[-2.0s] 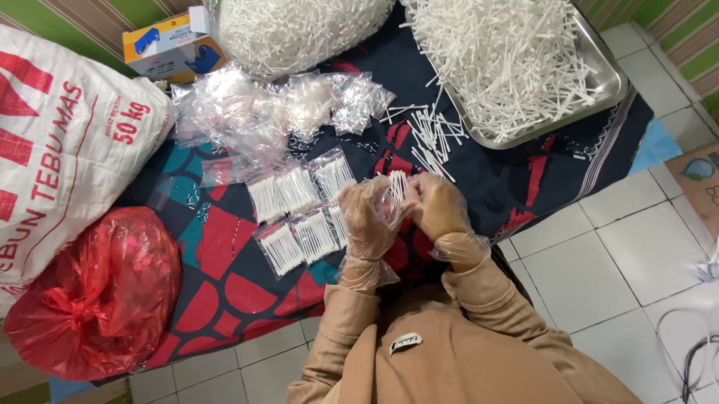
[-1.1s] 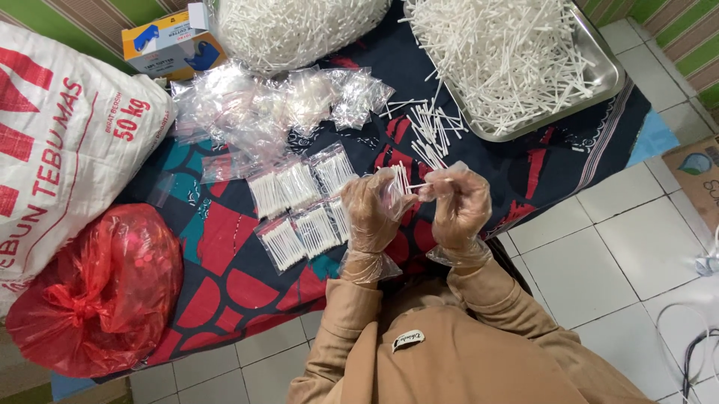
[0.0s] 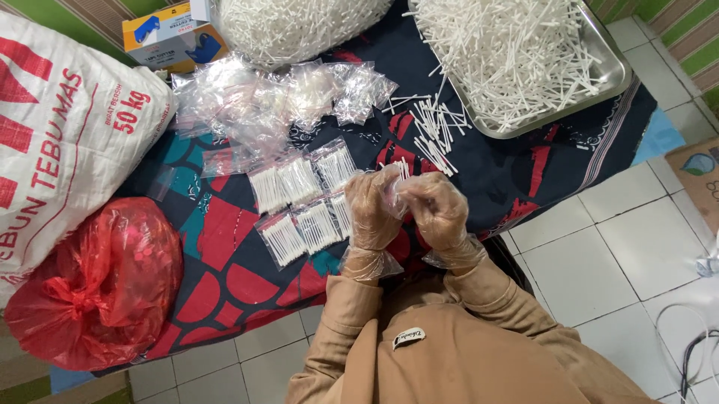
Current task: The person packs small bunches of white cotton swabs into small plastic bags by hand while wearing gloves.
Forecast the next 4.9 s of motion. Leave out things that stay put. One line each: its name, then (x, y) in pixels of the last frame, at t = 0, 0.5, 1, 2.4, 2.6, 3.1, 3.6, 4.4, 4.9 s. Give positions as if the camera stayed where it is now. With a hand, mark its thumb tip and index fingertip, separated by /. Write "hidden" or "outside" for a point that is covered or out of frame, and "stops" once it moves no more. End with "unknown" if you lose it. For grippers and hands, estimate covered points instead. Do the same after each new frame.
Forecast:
small clear zip bag: (392, 199) (391, 196) (392, 193) (399, 196) (399, 193) (393, 194) (393, 197) (371, 202) (365, 207)
white cotton swab: hidden hidden (403, 170) (407, 193) hidden hidden hidden hidden hidden
left hand: (412, 190)/(398, 173) (412, 185)/(388, 170) (412, 185)/(391, 169) (414, 186)/(401, 171) (408, 188)/(397, 168) (410, 183)/(393, 171) (426, 188)/(394, 167) (400, 192)/(369, 180) (392, 196)/(363, 184)
right hand: (399, 191)/(405, 191) (406, 183)/(412, 175) (413, 175)/(414, 178) (413, 184)/(412, 176) (411, 186)/(407, 190) (418, 176)/(417, 172) (431, 162)/(429, 156) (411, 176)/(413, 170) (402, 174)/(405, 173)

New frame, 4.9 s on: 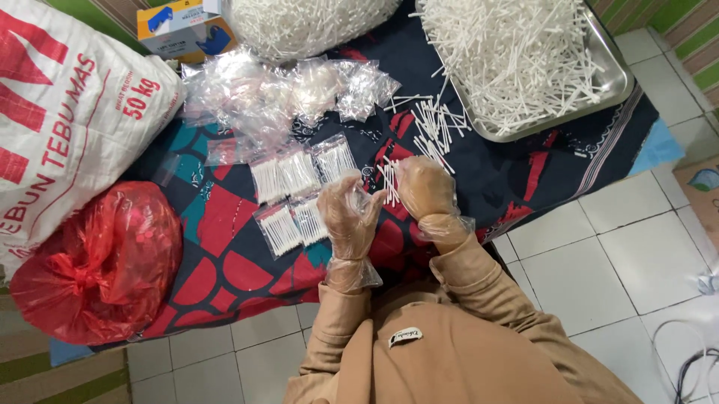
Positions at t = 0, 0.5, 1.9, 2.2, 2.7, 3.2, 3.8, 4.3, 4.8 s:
small clear zip bag: (358, 201) (373, 198) (357, 201) (351, 198) (354, 198) (362, 204) (321, 207) (324, 207) (352, 215)
white cotton swab: hidden hidden hidden (382, 164) (358, 169) (358, 169) (358, 165) (356, 158) (373, 201)
left hand: (386, 191)/(357, 178) (404, 191)/(376, 174) (387, 190)/(361, 176) (379, 189)/(354, 177) (382, 191)/(357, 179) (384, 189)/(366, 179) (347, 193)/(318, 184) (351, 194)/(324, 185) (377, 200)/(360, 189)
right hand: (400, 172)/(403, 171) (420, 161)/(417, 153) (385, 173)/(384, 164) (384, 169)/(389, 164) (397, 151)/(388, 129) (369, 190)/(362, 189) (358, 166)/(361, 166) (364, 161)/(362, 160) (381, 209)/(375, 210)

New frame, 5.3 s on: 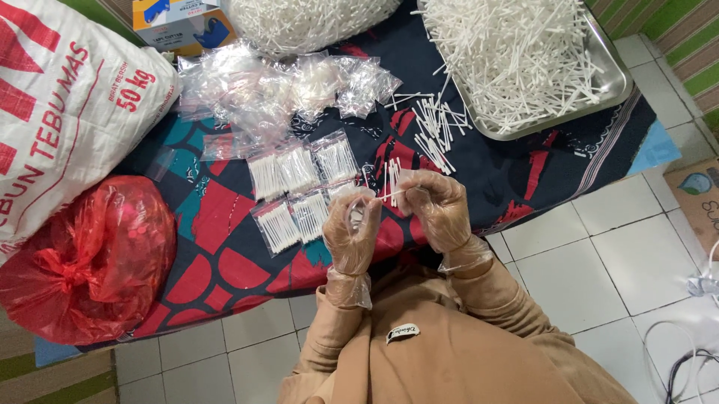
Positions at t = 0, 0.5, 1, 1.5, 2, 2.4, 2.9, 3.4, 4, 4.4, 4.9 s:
small clear zip bag: (357, 214) (376, 216) (329, 210) (332, 209) (359, 210) (377, 214) (354, 211) (363, 212) (368, 211) (377, 220) (379, 222)
left hand: (380, 198)/(372, 199) (392, 208)/(373, 195) (355, 201)/(332, 196) (355, 199)/(336, 195) (382, 200)/(368, 196) (386, 199)/(371, 191) (376, 201)/(362, 193) (383, 202)/(371, 196) (395, 202)/(376, 187) (398, 216)/(380, 196) (389, 211)/(379, 190)
right hand: (405, 190)/(399, 183) (383, 209)/(384, 205) (380, 174)/(378, 172) (375, 159)/(376, 173) (414, 154)/(425, 140) (387, 198)/(385, 195) (406, 179)/(407, 171) (401, 177)/(410, 175) (403, 172)/(400, 165) (383, 204)/(375, 205) (386, 212)/(381, 208)

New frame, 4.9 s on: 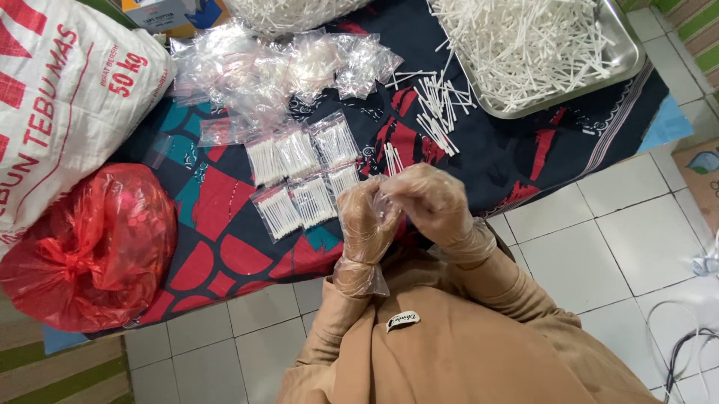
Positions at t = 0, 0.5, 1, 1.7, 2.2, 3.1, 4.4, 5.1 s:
small clear zip bag: (381, 204) (365, 198) (368, 198) (385, 204) (368, 201) (374, 197) (380, 206) (364, 201)
left hand: (391, 193)/(381, 171) (396, 189)/(373, 179) (396, 190)/(374, 180) (395, 207)/(384, 178) (396, 192)/(374, 181) (396, 188)/(380, 177) (407, 207)/(389, 186) (383, 188)/(373, 183)
right hand: (387, 194)/(382, 189) (395, 159)/(400, 157) (398, 154)/(401, 156) (390, 188)/(386, 185) (397, 163)/(407, 155) (398, 163)/(408, 165) (391, 194)/(383, 191) (389, 169)/(394, 168)

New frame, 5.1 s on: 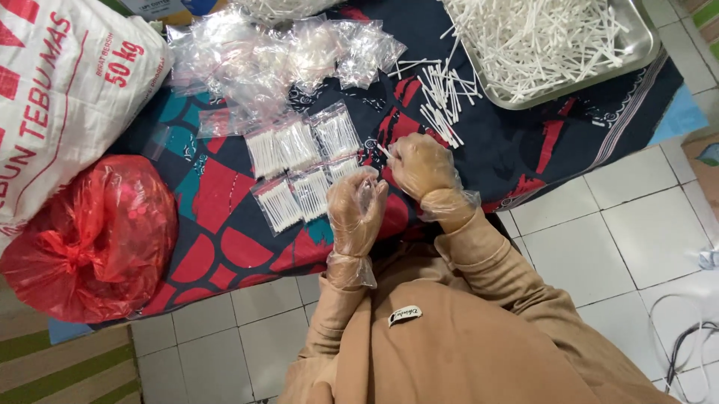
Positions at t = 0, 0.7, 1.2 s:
small clear zip bag: (365, 194) (387, 198) (379, 199)
white cotton swab: (384, 150) (393, 191) hidden
left hand: (385, 181)/(374, 175) (394, 189)/(390, 169) (399, 191)/(384, 182)
right hand: (392, 160)/(397, 159) (396, 187)/(390, 183) (384, 186)/(378, 184)

